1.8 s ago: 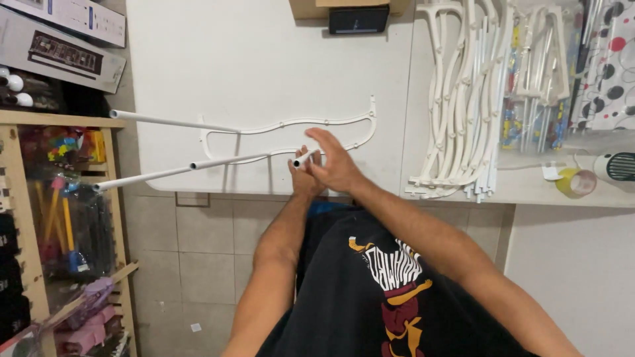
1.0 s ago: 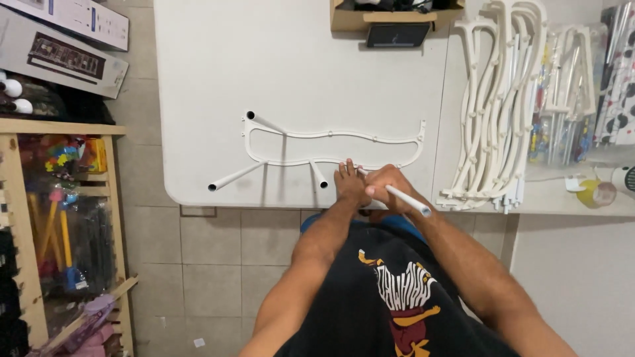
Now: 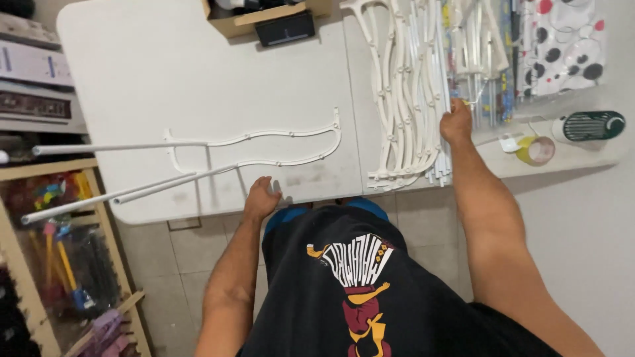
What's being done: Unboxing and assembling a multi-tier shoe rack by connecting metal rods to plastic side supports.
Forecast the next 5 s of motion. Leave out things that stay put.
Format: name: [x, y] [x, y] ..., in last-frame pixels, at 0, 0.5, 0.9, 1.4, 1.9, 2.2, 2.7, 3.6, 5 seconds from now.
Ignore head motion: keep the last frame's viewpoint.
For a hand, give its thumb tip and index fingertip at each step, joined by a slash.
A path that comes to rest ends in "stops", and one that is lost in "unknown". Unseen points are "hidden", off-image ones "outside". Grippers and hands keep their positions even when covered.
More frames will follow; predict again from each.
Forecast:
white metal rod: [179, 182] [179, 182] [180, 192] [132, 230] [358, 157] [451, 114] hidden hidden hidden
white metal rod: [124, 147] [124, 147] [124, 147] [124, 147] [124, 147] [124, 147] [124, 147] [122, 155] [430, 98]
left hand: [278, 191]/[269, 177] [252, 190]/[244, 167] [254, 187]/[245, 167] [255, 192]/[242, 166] [253, 193]/[243, 166] [245, 197]/[236, 179] [240, 221]/[230, 208] [228, 164]/[216, 145] [221, 223]/[214, 210]
right hand: [449, 111]/[456, 99] [228, 184]/[227, 151] [184, 177]/[195, 193] [138, 209]/[173, 209] [361, 158]/[365, 164] [445, 134]/[450, 122] [387, 111]/[388, 100] [123, 139]/[138, 162] [426, 119]/[439, 112]

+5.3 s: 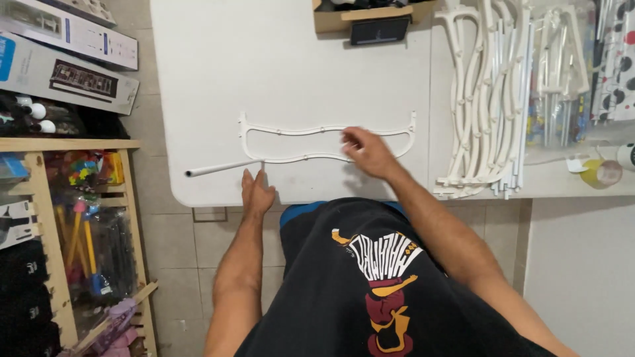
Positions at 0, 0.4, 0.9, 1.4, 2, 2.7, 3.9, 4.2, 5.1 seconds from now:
white metal rod: [224, 168] [209, 180] [227, 173] [229, 169] [219, 170] [254, 156] [546, 113] [526, 100] hidden
left hand: [273, 189]/[262, 171] [268, 180]/[260, 162] [271, 187]/[265, 164] [274, 181]/[264, 160] [277, 179]/[266, 159] [273, 180]/[269, 159] [286, 183]/[278, 168] [382, 218]/[378, 214] [317, 210]/[315, 202]
right hand: [346, 150]/[345, 131] [211, 166]/[216, 175] [219, 171]/[240, 178] [222, 162]/[239, 175] [214, 178]/[244, 179] [240, 152]/[254, 168] [532, 127]/[539, 116] [523, 120]/[524, 109] [378, 173]/[376, 165]

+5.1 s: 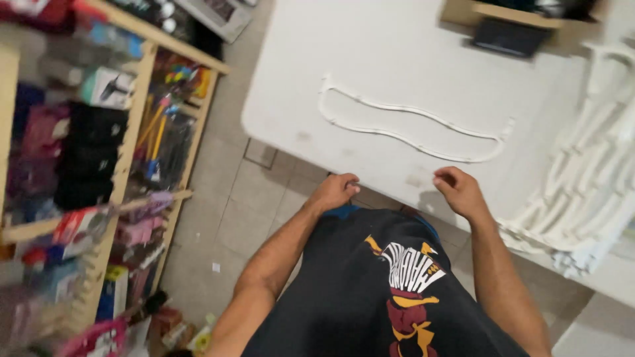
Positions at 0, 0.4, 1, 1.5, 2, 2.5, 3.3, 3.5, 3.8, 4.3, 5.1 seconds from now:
wavy white plastic side support: [412, 126] [412, 126] [412, 126] [412, 126] [412, 126] [412, 126] [412, 126] [412, 126] [412, 126] [412, 126] [415, 140]
white and blue shoe rack box: [218, 14] [218, 14] [218, 14] [218, 14] [203, 2] [226, 15] [144, 34] [209, 42] [279, 28] [299, 41] [298, 58]
left hand: [356, 186]/[357, 178] [269, 186]/[273, 180] [203, 122]/[207, 116] outside outside outside [47, 109]/outside [90, 107]/[26, 95] [184, 103]/[177, 110] [248, 124]/[244, 129] [278, 153]/[293, 155]
right hand: [434, 178]/[435, 170] [333, 184]/[335, 175] [303, 86]/[310, 75] [285, 93]/[299, 66] [291, 106]/[308, 82] [284, 96]/[301, 70] [319, 193]/[328, 183] [329, 198]/[338, 188] [317, 204]/[327, 190] [352, 180]/[365, 162] [435, 172]/[437, 170]

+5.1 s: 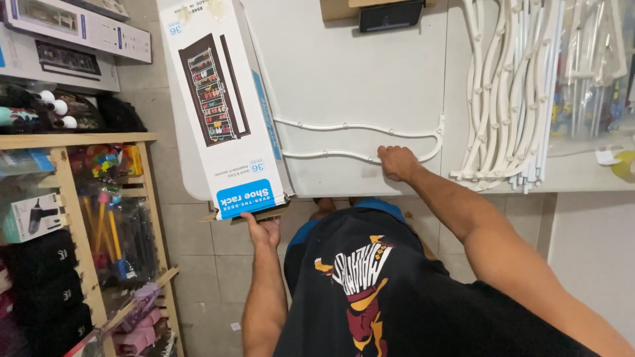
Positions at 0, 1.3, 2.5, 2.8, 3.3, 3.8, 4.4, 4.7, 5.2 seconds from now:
wavy white plastic side support: [357, 141] [363, 156] stops
white and blue shoe rack box: [220, 104] [229, 120] [235, 134] [237, 128] [237, 125] [230, 119] [220, 117] stops
left hand: [241, 208]/[256, 202] [250, 212]/[247, 211] [308, 232]/[299, 203] [296, 227]/[297, 195] [292, 209]/[304, 195] [298, 195]/[288, 184] [286, 185]/[289, 166] [287, 187]/[281, 194] [278, 211]/[271, 181]
right hand: [386, 161]/[388, 158] [301, 218]/[302, 200] [303, 182]/[309, 184] [326, 197]/[331, 200] [332, 196]/[341, 192] [306, 179]/[316, 159] [316, 201]/[326, 185] [343, 203]/[350, 192] [352, 207]/[358, 199]

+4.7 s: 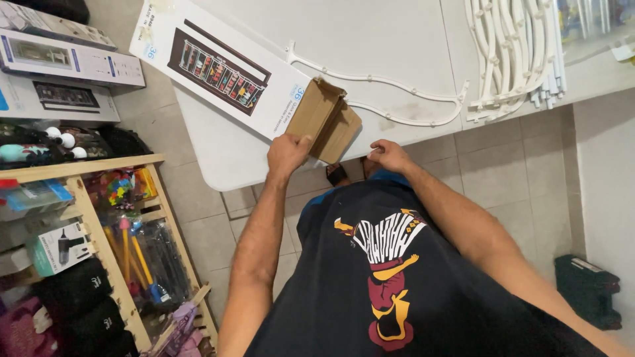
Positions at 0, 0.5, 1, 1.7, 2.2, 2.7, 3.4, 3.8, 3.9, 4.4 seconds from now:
wavy white plastic side support: [377, 96] [377, 96] [377, 96] [376, 93] [380, 92] [400, 92] [402, 97] [406, 93] [408, 93] [458, 66]
left hand: [309, 143]/[304, 154] [304, 175]/[291, 144] [314, 170]/[307, 149] [322, 157]/[303, 130] [337, 147]/[328, 123] [338, 96]/[342, 67] [340, 81]/[340, 80] [349, 99]/[344, 76] [347, 109]/[345, 84] [351, 110]/[346, 92]
right hand: [367, 156]/[371, 147] [378, 159]/[380, 152] [385, 157]/[388, 151] [425, 107]/[426, 94] [436, 103]/[436, 97] [473, 110]/[475, 104] [476, 124]/[481, 122] [489, 117]/[495, 117] [493, 113]/[500, 112] [548, 98]/[557, 106]

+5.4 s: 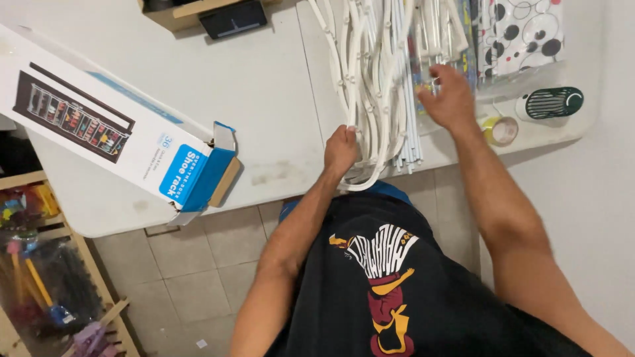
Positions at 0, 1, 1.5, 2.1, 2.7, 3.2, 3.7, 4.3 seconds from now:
wavy white plastic side support: [362, 89] [367, 69] [362, 81] stops
left hand: [350, 129]/[351, 142] [374, 115]/[346, 99] [371, 111]/[341, 100] [368, 110]/[336, 95] [368, 101]/[342, 102] [346, 109]/[335, 89] [349, 96]/[336, 82] [346, 102]/[336, 92]
right hand: [416, 95]/[430, 77] [381, 111]/[393, 98] [384, 115]/[384, 109] [373, 120]/[383, 102] [370, 121]/[375, 107] [373, 114]/[380, 99] [374, 110]/[379, 92] [373, 112]/[379, 101]

